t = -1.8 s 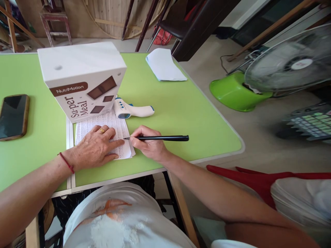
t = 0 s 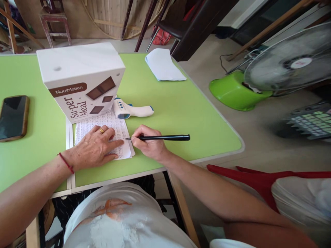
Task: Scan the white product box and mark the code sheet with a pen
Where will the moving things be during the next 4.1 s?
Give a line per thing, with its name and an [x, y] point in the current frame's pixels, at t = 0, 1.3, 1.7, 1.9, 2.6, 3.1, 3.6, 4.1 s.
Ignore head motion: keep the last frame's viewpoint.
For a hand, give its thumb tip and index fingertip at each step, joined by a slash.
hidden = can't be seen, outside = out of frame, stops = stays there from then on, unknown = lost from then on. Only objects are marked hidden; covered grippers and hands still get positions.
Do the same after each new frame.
white NutriMotion product box: [82, 83] [82, 83] [82, 83] [82, 83] [82, 83] [83, 86] [89, 96] [95, 106]
black pen: [159, 138] [160, 137] [138, 146] [130, 142] [126, 141] stops
white and blue handheld scanner: [131, 110] [131, 110] [131, 110] [131, 110] [131, 110] [127, 111] [158, 75] [118, 128]
right hand: [133, 138]/[136, 141] [134, 137]/[137, 141] [146, 130]/[139, 131] [145, 133]/[140, 135] [142, 132]/[135, 131] [133, 118]/[127, 109] [142, 97]/[144, 89] [109, 143]/[106, 133]

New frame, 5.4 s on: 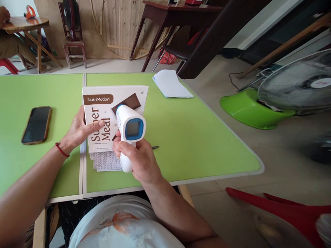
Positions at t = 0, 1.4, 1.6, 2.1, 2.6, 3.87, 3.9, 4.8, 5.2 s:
white NutriMotion product box: [112, 118] [109, 108] [103, 95] [103, 100] [99, 92] stops
black pen: [155, 147] [155, 147] [155, 147] [155, 147] [139, 150] [172, 137] [172, 137] [168, 136] [168, 137]
white and blue handheld scanner: [129, 133] [150, 124] [148, 118] [137, 120] [141, 117] stops
left hand: [107, 123]/[100, 108] [103, 125]/[98, 107] [98, 120]/[86, 95] [100, 119]/[85, 94] [122, 147]/[121, 126] [133, 158]/[132, 138] [133, 157]/[132, 138] [135, 155]/[135, 149] [135, 155]/[134, 149]
right hand: [118, 142]/[115, 140] [140, 140]/[139, 140] [147, 130]/[147, 116] [137, 125]/[137, 115] [145, 149]/[142, 146] [147, 143]/[150, 145] stops

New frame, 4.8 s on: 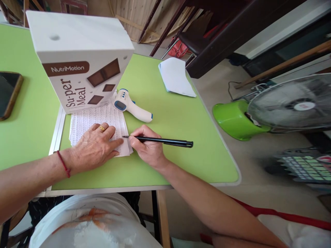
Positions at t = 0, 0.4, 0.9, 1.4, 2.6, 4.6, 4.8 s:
white NutriMotion product box: [83, 65] [83, 65] [83, 65] [83, 65] [83, 65] [79, 65] [97, 90]
black pen: [159, 141] [159, 141] [159, 140] [162, 140] [162, 140] [99, 151] [99, 151]
white and blue handheld scanner: [131, 107] [131, 107] [131, 107] [131, 107] [131, 107] [129, 100] [201, 89]
left hand: [117, 151]/[119, 143] [117, 151]/[118, 144] [117, 150]/[117, 144] [116, 150]/[118, 144] [116, 150]/[118, 144] [75, 86]/[68, 56] [83, 91]/[87, 72]
right hand: [131, 137]/[134, 142] [131, 137]/[135, 142] [132, 137]/[135, 142] [133, 136]/[136, 142] [133, 135]/[137, 141] [127, 109]/[131, 101] [158, 103]/[162, 88]

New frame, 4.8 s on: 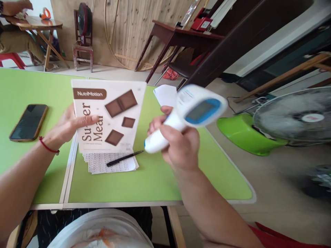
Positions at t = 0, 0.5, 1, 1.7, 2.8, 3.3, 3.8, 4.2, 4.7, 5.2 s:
white NutriMotion product box: [108, 116] [115, 127] [116, 127] [116, 127] [99, 100] [100, 104] stops
black pen: [125, 158] [125, 158] [125, 158] [125, 158] [125, 158] [125, 158] [126, 156] [185, 134] [167, 159] [164, 158]
white and blue handheld scanner: [185, 116] [139, 152] [132, 150] [132, 151] [142, 126] [134, 131] [139, 132] stops
left hand: [100, 118]/[101, 104] [109, 138]/[110, 129] [109, 141]/[109, 131] [109, 141]/[111, 132] [95, 117]/[80, 89] [96, 120]/[84, 95] [95, 122]/[78, 96] [121, 166]/[117, 166] [120, 169]/[122, 164] [121, 169]/[124, 163]
right hand: [156, 125]/[158, 114] [119, 173]/[128, 167] [115, 167]/[123, 167] [115, 167]/[124, 166] [140, 137]/[139, 122] [137, 137]/[134, 128] [138, 153]/[134, 156] [147, 139]/[149, 138] [138, 155]/[143, 157] [138, 153]/[143, 158]

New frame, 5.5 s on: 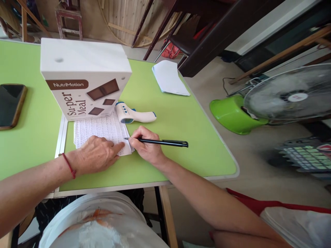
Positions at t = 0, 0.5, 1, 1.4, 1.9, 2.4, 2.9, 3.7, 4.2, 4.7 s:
white NutriMotion product box: [86, 79] [86, 79] [86, 79] [86, 79] [86, 79] [86, 79] [86, 79] [86, 79] [86, 79] [91, 90]
black pen: [157, 142] [158, 141] [158, 142] [158, 142] [159, 142] [160, 141] [162, 141] [160, 150] [124, 139] [137, 137]
left hand: [114, 156]/[117, 148] [114, 155]/[118, 147] [114, 155]/[118, 147] [114, 155]/[118, 147] [114, 155]/[118, 147] [114, 155]/[117, 147] [114, 155]/[117, 147] [119, 151]/[114, 148] [96, 114]/[89, 94] unknown
right hand: [131, 138]/[136, 143] [132, 138]/[136, 142] [133, 139]/[137, 143] [133, 138]/[137, 142] [133, 139]/[138, 143] [134, 138]/[138, 142] [134, 138]/[139, 142] [142, 132]/[142, 133] [136, 133]/[130, 133] [138, 129]/[129, 125]

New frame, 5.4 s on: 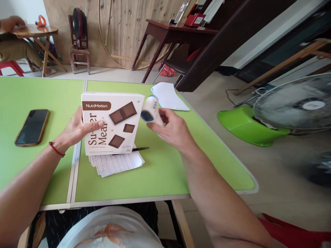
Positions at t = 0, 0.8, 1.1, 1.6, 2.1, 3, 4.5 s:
white NutriMotion product box: [111, 124] [114, 122] [114, 121] [113, 122] [113, 122] [111, 119] [79, 108]
black pen: [138, 149] [138, 149] [138, 149] [138, 149] [138, 149] [138, 149] [138, 130]
white and blue handheld scanner: [152, 112] [123, 142] [124, 140] [124, 140] [124, 140] [146, 136] [135, 129]
left hand: [108, 124]/[106, 109] [108, 127]/[106, 113] [109, 126]/[107, 110] [109, 127]/[106, 113] [108, 127]/[106, 115] [103, 132]/[105, 106] unknown
right hand: [148, 124]/[150, 115] [116, 152]/[115, 149] [114, 152]/[114, 148] [114, 153]/[114, 151] [114, 152]/[114, 152] [136, 150]/[135, 144] [147, 142]/[147, 142]

